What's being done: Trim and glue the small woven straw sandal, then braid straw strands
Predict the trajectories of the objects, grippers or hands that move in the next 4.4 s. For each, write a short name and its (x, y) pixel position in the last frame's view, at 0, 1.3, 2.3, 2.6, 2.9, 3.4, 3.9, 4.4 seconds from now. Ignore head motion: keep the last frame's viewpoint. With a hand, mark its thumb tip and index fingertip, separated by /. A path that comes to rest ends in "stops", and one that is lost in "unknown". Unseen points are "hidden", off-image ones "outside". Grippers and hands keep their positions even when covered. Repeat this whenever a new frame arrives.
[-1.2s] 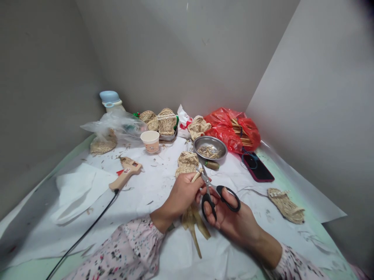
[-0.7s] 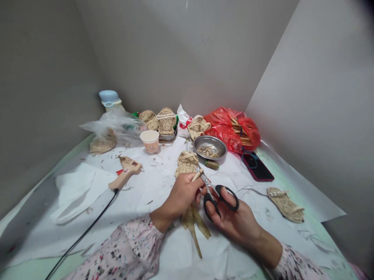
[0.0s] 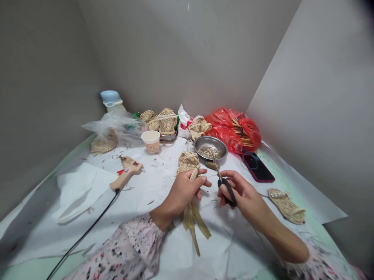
black-handled scissors: (221, 180) (227, 214) stops
tied bundle of straw strands: (191, 210) (191, 200) (225, 188) (235, 189) (224, 196) (217, 200) (214, 203) (213, 227)
left hand: (207, 177)/(207, 175) (198, 165)/(201, 162) (198, 163)/(202, 174) (205, 172)/(206, 181) (218, 183)/(215, 181) (217, 187)/(214, 188) (215, 186)/(208, 190) (225, 213)/(225, 207)
right hand: (221, 185)/(218, 178) (228, 158)/(223, 156) (234, 156)/(232, 162) (232, 155)/(228, 168) (216, 165)/(219, 173) (216, 167)/(214, 172) (210, 171)/(209, 176) (193, 167)/(190, 168)

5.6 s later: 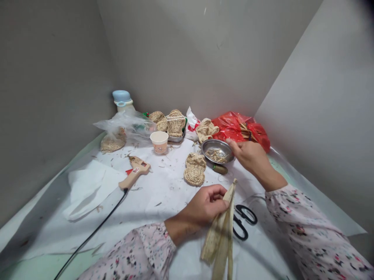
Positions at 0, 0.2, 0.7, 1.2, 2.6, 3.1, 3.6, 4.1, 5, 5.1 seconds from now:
tied bundle of straw strands: (223, 226) (221, 211) (212, 198) (218, 198) (217, 205) (218, 205) (215, 202) (219, 201) (226, 203) (224, 202)
left hand: (233, 208)/(232, 206) (223, 187)/(223, 188) (212, 175)/(215, 173) (216, 180)/(215, 180) (216, 183)/(212, 188) (222, 182)/(216, 183) (221, 181)/(216, 180) (220, 180)/(218, 184) (220, 180)/(218, 187) (219, 179)/(215, 186)
right hand: (230, 143)/(236, 155) (227, 158)/(227, 150) (226, 173)/(220, 171) (218, 175)/(216, 176) (219, 178)/(216, 178) (219, 180)/(212, 175) (221, 176)/(214, 173) (221, 186)/(216, 177) (223, 190)/(214, 175) (222, 190)/(213, 174)

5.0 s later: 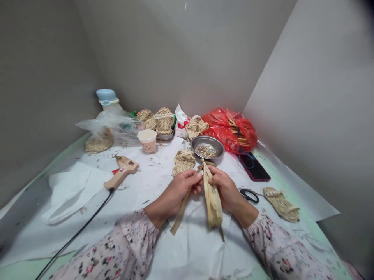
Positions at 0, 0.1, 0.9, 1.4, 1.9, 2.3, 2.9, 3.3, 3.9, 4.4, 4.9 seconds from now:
tied bundle of straw strands: (211, 196) (209, 196) (206, 197) (202, 196) (206, 199) (211, 197) (209, 198) (211, 197) stops
left hand: (206, 174)/(203, 181) (204, 174)/(201, 180) (205, 189)/(205, 177) (195, 182)/(195, 182) (202, 176)/(200, 181) (198, 174)/(195, 172) (205, 175)/(201, 179) (202, 172)/(201, 180) (207, 176)/(207, 182) (204, 175)/(207, 183) (206, 177)/(204, 179)
right hand: (209, 184)/(200, 170) (208, 185)/(200, 169) (203, 183)/(199, 171) (207, 182)/(202, 171) (205, 184)/(201, 175) (207, 179)/(203, 172) (206, 175)/(199, 169) (206, 182)/(200, 172) (206, 183)/(201, 174) (204, 174)/(201, 172) (205, 177)/(202, 173)

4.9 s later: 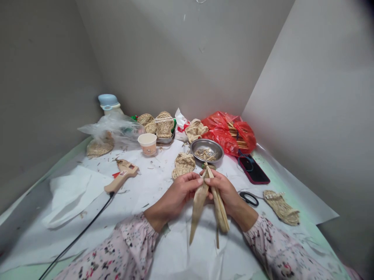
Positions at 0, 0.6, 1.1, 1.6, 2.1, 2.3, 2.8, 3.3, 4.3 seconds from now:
tied bundle of straw strands: (212, 198) (212, 200) (212, 201) (213, 200) (218, 196) (223, 192) (228, 188) (214, 199) (211, 202)
left hand: (205, 181)/(204, 183) (206, 182)/(203, 185) (206, 182)/(205, 187) (204, 179)/(201, 183) (206, 180)/(206, 190) (206, 181)/(206, 191) (205, 184)/(209, 193) (208, 184)/(203, 183) (206, 183)/(206, 187)
right hand: (205, 181)/(202, 177) (205, 182)/(201, 174) (203, 187)/(200, 176) (205, 185)/(202, 180) (212, 177)/(207, 168) (218, 171)/(216, 166) (226, 167)/(224, 163) (207, 183)/(201, 174) (205, 189)/(196, 175)

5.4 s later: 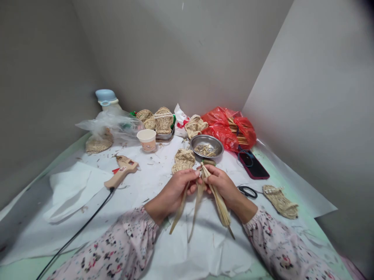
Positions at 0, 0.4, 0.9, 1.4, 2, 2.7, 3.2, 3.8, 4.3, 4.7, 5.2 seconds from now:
tied bundle of straw strands: (210, 195) (217, 191) (233, 179) (212, 193) (210, 196) (210, 197) (218, 193) (230, 180) (221, 183) (207, 196) (203, 198)
left hand: (201, 173)/(202, 182) (207, 179)/(207, 187) (206, 179)/(205, 190) (206, 175)/(204, 179) (208, 177)/(201, 184) (205, 174)/(203, 182) (210, 182)/(209, 185) (213, 194)/(210, 195) (196, 167)/(196, 171) (203, 171)/(199, 167) (207, 177)/(201, 177)
right hand: (205, 182)/(199, 172) (212, 172)/(208, 163) (231, 160)/(230, 158) (206, 179)/(201, 168) (204, 183)/(198, 170) (205, 183)/(198, 172) (210, 171)/(206, 164) (233, 158)/(231, 155) (228, 156)/(218, 154) (205, 169)/(203, 163) (207, 169)/(206, 171)

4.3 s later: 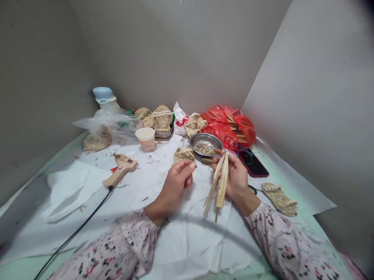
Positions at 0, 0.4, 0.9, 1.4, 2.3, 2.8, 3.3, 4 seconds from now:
tied bundle of straw strands: (221, 181) (206, 194) (203, 196) (209, 193) (207, 200) (208, 200) (207, 199) (212, 198)
left hand: (195, 165)/(195, 169) (202, 170)/(198, 166) (206, 175)/(200, 176) (204, 171)/(201, 175) (204, 173)/(201, 175) (205, 174)/(199, 182) (204, 174)/(199, 182) (202, 170)/(200, 176)
right hand: (227, 154)/(218, 153) (204, 167)/(202, 162) (206, 167)/(206, 169) (209, 165)/(208, 166) (204, 177)/(202, 170) (204, 179)/(201, 167) (202, 180)/(199, 166) (204, 172)/(204, 173)

